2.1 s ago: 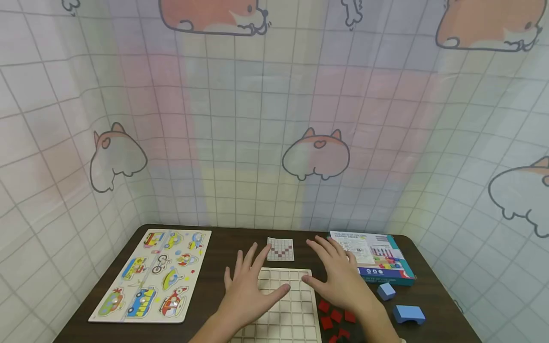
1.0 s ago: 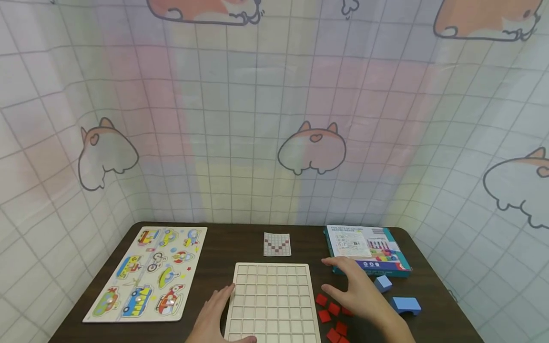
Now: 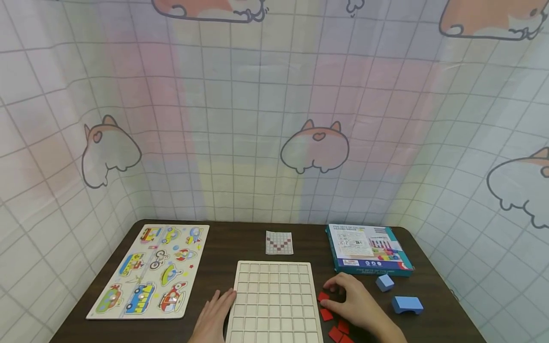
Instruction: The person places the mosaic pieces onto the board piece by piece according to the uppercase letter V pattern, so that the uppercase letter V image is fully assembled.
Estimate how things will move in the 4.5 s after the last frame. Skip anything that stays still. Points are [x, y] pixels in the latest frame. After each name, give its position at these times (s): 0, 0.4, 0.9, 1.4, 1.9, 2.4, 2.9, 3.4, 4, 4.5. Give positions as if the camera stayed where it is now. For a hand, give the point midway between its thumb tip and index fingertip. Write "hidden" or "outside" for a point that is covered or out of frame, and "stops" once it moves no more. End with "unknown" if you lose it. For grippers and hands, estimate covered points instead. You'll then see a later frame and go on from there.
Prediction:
red square mosaic tile: [323, 297] [325, 295] [326, 294] [319, 294] [307, 299] [289, 311] [276, 325] stops
right hand: [319, 289] [319, 291] [321, 289] [313, 289] [302, 294] [287, 307] [272, 322] [271, 320] [272, 318] [287, 304]

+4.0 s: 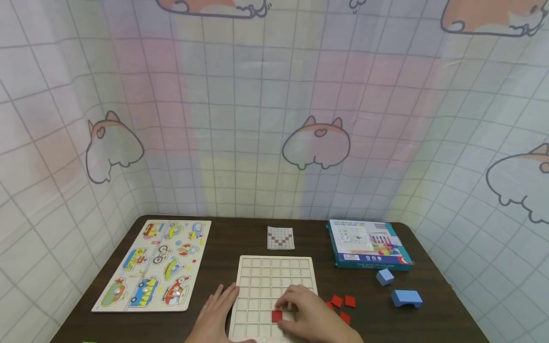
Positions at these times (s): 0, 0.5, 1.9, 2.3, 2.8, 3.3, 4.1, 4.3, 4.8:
red square mosaic tile: [350, 301] [350, 301] [350, 301] [350, 301] [349, 300] [348, 295] [329, 291] [320, 291] [299, 293]
right hand: [275, 312] [289, 298] [352, 289] [348, 294] [342, 295] [342, 292] [323, 286] [315, 286] [296, 289]

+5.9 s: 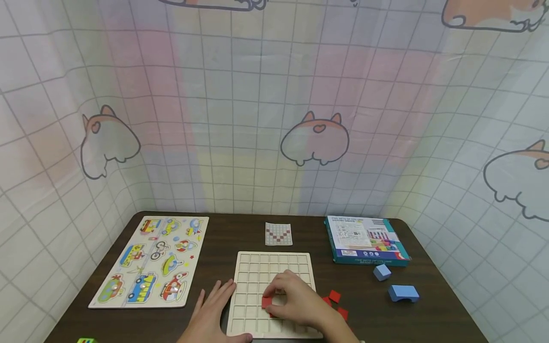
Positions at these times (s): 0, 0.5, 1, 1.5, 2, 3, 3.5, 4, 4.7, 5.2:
red square mosaic tile: [335, 296] [335, 296] [335, 296] [335, 296] [335, 296] [335, 296] [335, 296] [334, 294] [335, 291] [321, 289]
right hand: [264, 299] [260, 296] [259, 295] [260, 296] [274, 288] [330, 278] [333, 287] [328, 290] [328, 287] [315, 284]

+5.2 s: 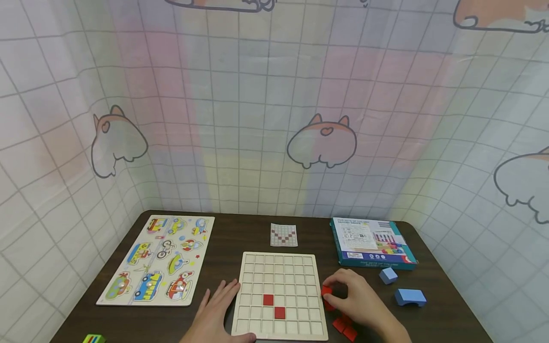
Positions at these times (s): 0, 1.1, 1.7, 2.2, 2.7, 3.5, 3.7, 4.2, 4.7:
red square mosaic tile: [326, 291] [296, 289] [279, 289] [262, 289] [256, 288] stops
right hand: [320, 286] [292, 286] [275, 288] [259, 286] [254, 284] [255, 283] [260, 283] [294, 282] [315, 278]

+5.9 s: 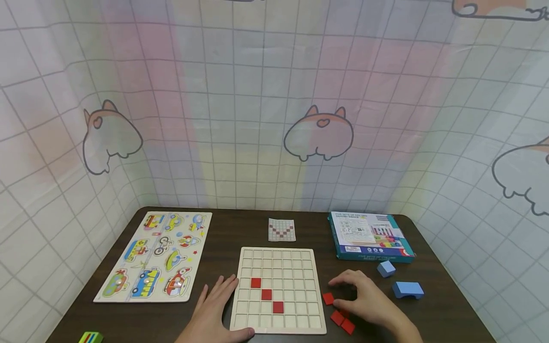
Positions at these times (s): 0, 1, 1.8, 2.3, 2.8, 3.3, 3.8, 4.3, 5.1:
red square mosaic tile: [329, 298] [330, 296] [323, 286] [309, 283] [290, 278] [280, 276] [258, 274] [247, 271] [246, 271]
right hand: [327, 287] [327, 290] [319, 280] [306, 277] [289, 274] [280, 273] [259, 271] [248, 267] [247, 269]

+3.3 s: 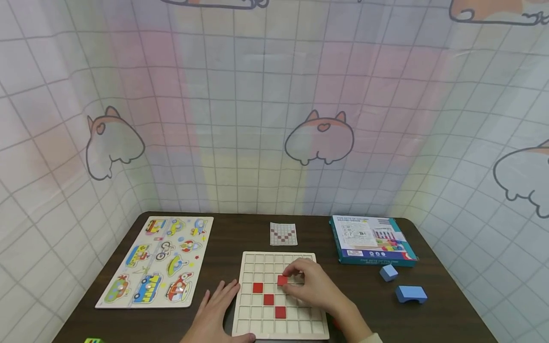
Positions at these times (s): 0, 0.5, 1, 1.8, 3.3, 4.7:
red square mosaic tile: [282, 280] [260, 278] [249, 275] stops
right hand: [282, 277] [261, 275] [250, 272] [248, 273] [288, 280] [334, 294]

